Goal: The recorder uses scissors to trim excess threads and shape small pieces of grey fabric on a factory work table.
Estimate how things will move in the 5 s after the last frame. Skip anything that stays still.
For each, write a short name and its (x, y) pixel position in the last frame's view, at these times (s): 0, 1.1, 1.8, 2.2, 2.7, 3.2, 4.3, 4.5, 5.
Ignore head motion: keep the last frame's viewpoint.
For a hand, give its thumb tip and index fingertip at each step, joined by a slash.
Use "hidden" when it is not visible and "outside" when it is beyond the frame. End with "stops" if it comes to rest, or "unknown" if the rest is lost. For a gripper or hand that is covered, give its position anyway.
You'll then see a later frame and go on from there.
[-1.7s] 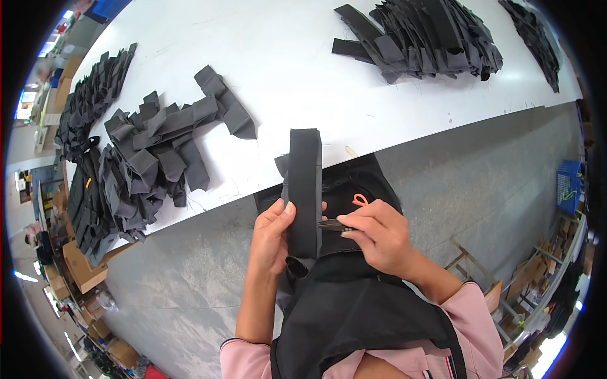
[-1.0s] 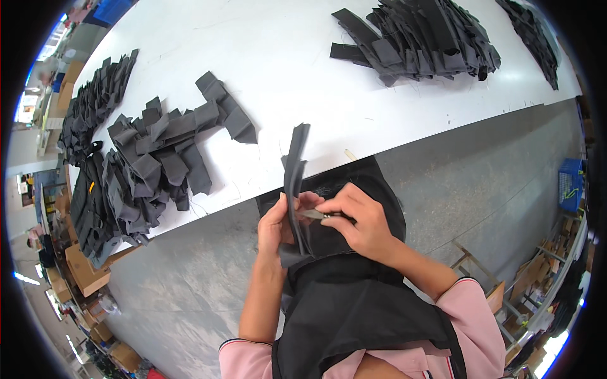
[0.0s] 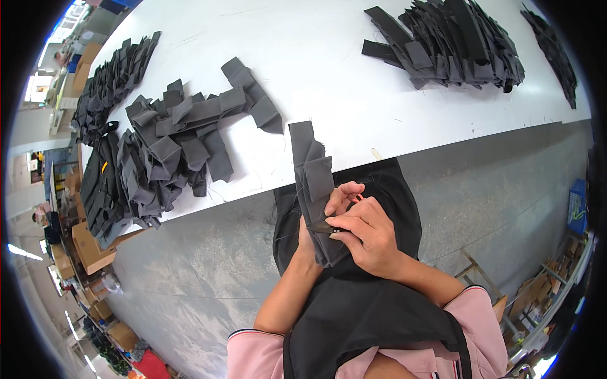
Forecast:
grey fabric strip: (316, 194) (318, 194) (320, 191) (325, 191) (328, 195) (333, 201) (343, 209) (343, 212) (337, 211)
thread snips with orange loop: (334, 228) (334, 230) (351, 233) (362, 187) (371, 187) (357, 194) (373, 168) (372, 167) (382, 173)
left hand: (320, 192)/(326, 215) (327, 194)/(329, 214) (306, 183)/(328, 173) (324, 190)/(330, 183) (327, 195)/(331, 191) (342, 206)/(340, 193) (333, 181)/(345, 163) (335, 186)/(347, 167) (338, 192)/(346, 171)
right hand: (334, 234)/(334, 222) (336, 234)/(334, 221) (339, 235)/(349, 234) (366, 194)/(367, 176) (370, 192)/(371, 179) (362, 197)/(359, 183) (374, 175)/(371, 163) (370, 172)/(370, 159) (380, 169)/(375, 167)

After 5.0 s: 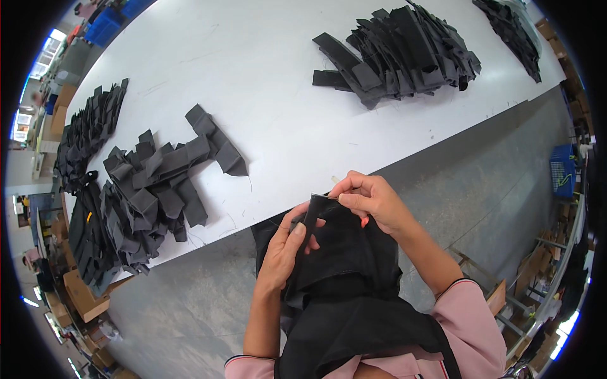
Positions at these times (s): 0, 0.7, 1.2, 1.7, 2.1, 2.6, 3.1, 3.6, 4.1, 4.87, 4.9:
grey fabric strip: (305, 242) (307, 226) (309, 241) (304, 241) (305, 243) (306, 240) (307, 240) (310, 240) (309, 240) (298, 233) (297, 233)
thread snips with orange loop: (341, 199) (343, 195) (327, 188) (332, 225) (327, 228) (322, 231) (316, 231) (322, 231) (327, 250) (328, 243) (328, 243)
left hand: (302, 224)/(309, 203) (311, 228)/(303, 201) (309, 230)/(316, 225) (303, 226)/(310, 225) (307, 230)/(313, 228) (311, 235)/(312, 228) (319, 238)/(315, 224) (320, 241)/(317, 226) (304, 231)/(303, 229) (292, 230)/(299, 213) (292, 230)/(299, 213)
right hand: (338, 197)/(334, 195) (342, 197)/(342, 192) (313, 199)/(315, 191) (339, 230)/(332, 216) (335, 232)/(330, 220) (327, 235)/(322, 220) (323, 236)/(317, 221) (327, 236)/(320, 223) (318, 244)/(319, 241) (334, 247)/(332, 234) (334, 247)/(332, 234)

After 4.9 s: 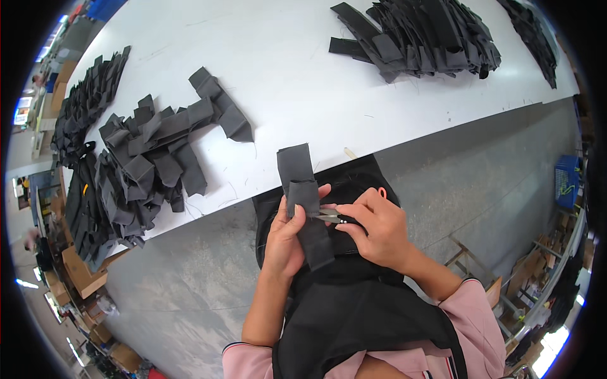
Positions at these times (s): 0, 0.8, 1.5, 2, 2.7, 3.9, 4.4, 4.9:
grey fabric strip: (305, 206) (309, 211) (315, 223) (306, 216) (308, 216) (311, 206) (274, 183) (285, 186)
thread snips with orange loop: (338, 219) (338, 212) (328, 224) (358, 199) (341, 198) (331, 185) (336, 237) (330, 239)
left hand: (300, 202)/(309, 184) (309, 208)/(317, 193) (325, 234)/(328, 214) (314, 224)/(313, 197) (316, 224)/(315, 200) (317, 212)/(314, 187) (264, 176)/(275, 166) (278, 176)/(286, 166)
right hand: (344, 223)/(343, 209) (339, 217)/(337, 204) (335, 227)/(328, 214) (354, 205)/(358, 190) (345, 202)/(346, 190) (336, 190)/(331, 178) (344, 243)/(337, 229) (341, 243)/(330, 232)

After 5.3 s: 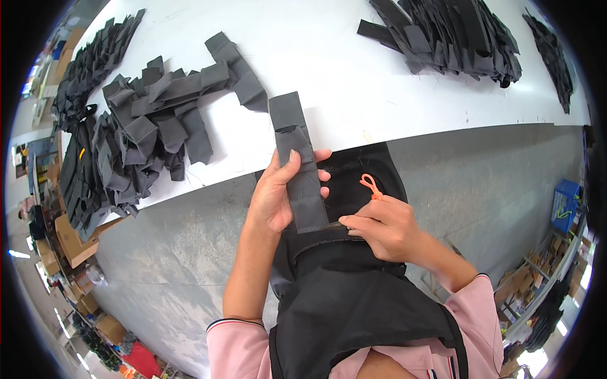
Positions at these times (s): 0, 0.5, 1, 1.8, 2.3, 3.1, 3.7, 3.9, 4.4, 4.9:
grey fabric strip: (298, 161) (300, 159) (303, 162) (303, 173) (306, 167) (319, 169) (321, 171) (320, 169) (310, 161) (294, 159)
thread snips with orange loop: (343, 226) (327, 226) (333, 228) (337, 229) (336, 230) (338, 232) (352, 236) (346, 233) (356, 213) (350, 242)
left hand: (292, 149)/(303, 141) (297, 147)/(303, 139) (301, 147)/(307, 143) (293, 159)/(311, 156) (299, 153)/(310, 152) (313, 153)/(323, 156) (313, 155)/(326, 157) (313, 152)/(324, 155) (307, 148)/(315, 148) (291, 141)/(298, 138)
right hand: (353, 231)/(348, 220) (339, 234)/(330, 220) (346, 235)/(339, 224) (347, 234)/(338, 223) (347, 238)/(340, 225) (353, 236)/(341, 226) (361, 241)/(355, 231) (356, 239)/(350, 227) (352, 213)/(341, 189) (347, 239)/(342, 223)

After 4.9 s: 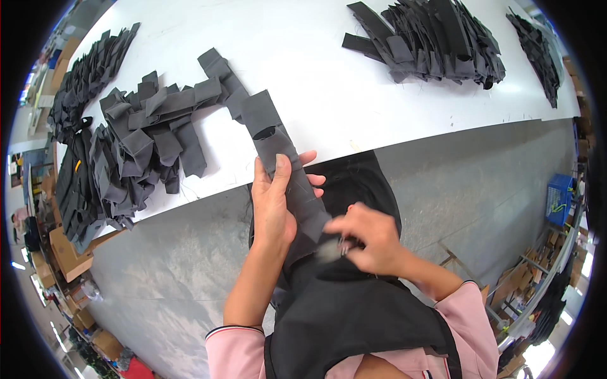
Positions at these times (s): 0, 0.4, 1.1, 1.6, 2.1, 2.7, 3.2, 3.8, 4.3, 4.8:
grey fabric strip: (285, 169) (291, 171) (286, 172) (285, 176) (285, 177) (287, 177) (289, 177) (288, 180) (300, 191) (310, 206)
thread snips with orange loop: (341, 246) (345, 212) (340, 222) (340, 226) (338, 228) (336, 228) (339, 226) (329, 234) (345, 214) (331, 188)
left hand: (282, 151)/(288, 149) (291, 158)/(296, 155) (290, 173)/(292, 164) (290, 177)/(291, 168) (288, 179)/(289, 168) unknown
right hand: (339, 244)/(333, 228) (352, 218)/(347, 202) (357, 227)/(346, 217) (357, 233)/(346, 222) (355, 235)/(344, 222) (348, 236)/(340, 223) (347, 235)/(343, 220) (335, 239)/(331, 230) (341, 224)/(337, 199) (323, 189)/(326, 180)

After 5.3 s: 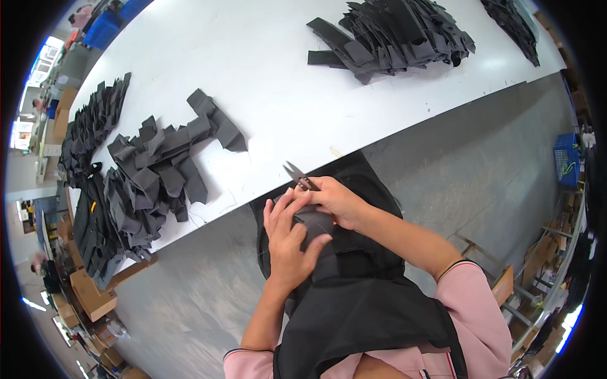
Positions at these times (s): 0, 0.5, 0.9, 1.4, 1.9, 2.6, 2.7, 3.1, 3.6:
grey fabric strip: (317, 232) (299, 230) (299, 227) (300, 224) (300, 221) (291, 195) (288, 198) (292, 200) (295, 200)
thread snips with orange loop: (303, 180) (334, 204) (334, 205) (315, 209) (322, 188) (321, 202) (319, 191) (327, 197) (323, 198)
left hand: (326, 232)/(310, 223) (301, 221)/(292, 196) (302, 220)/(293, 197) unknown
right hand: (298, 195)/(298, 199) (333, 211)/(332, 196) (332, 209)/(329, 199) (318, 214)/(316, 203) (322, 197)/(318, 182) (308, 208)/(316, 210) (307, 205)/(311, 209) (333, 205)/(328, 187) (326, 206)/(322, 188)

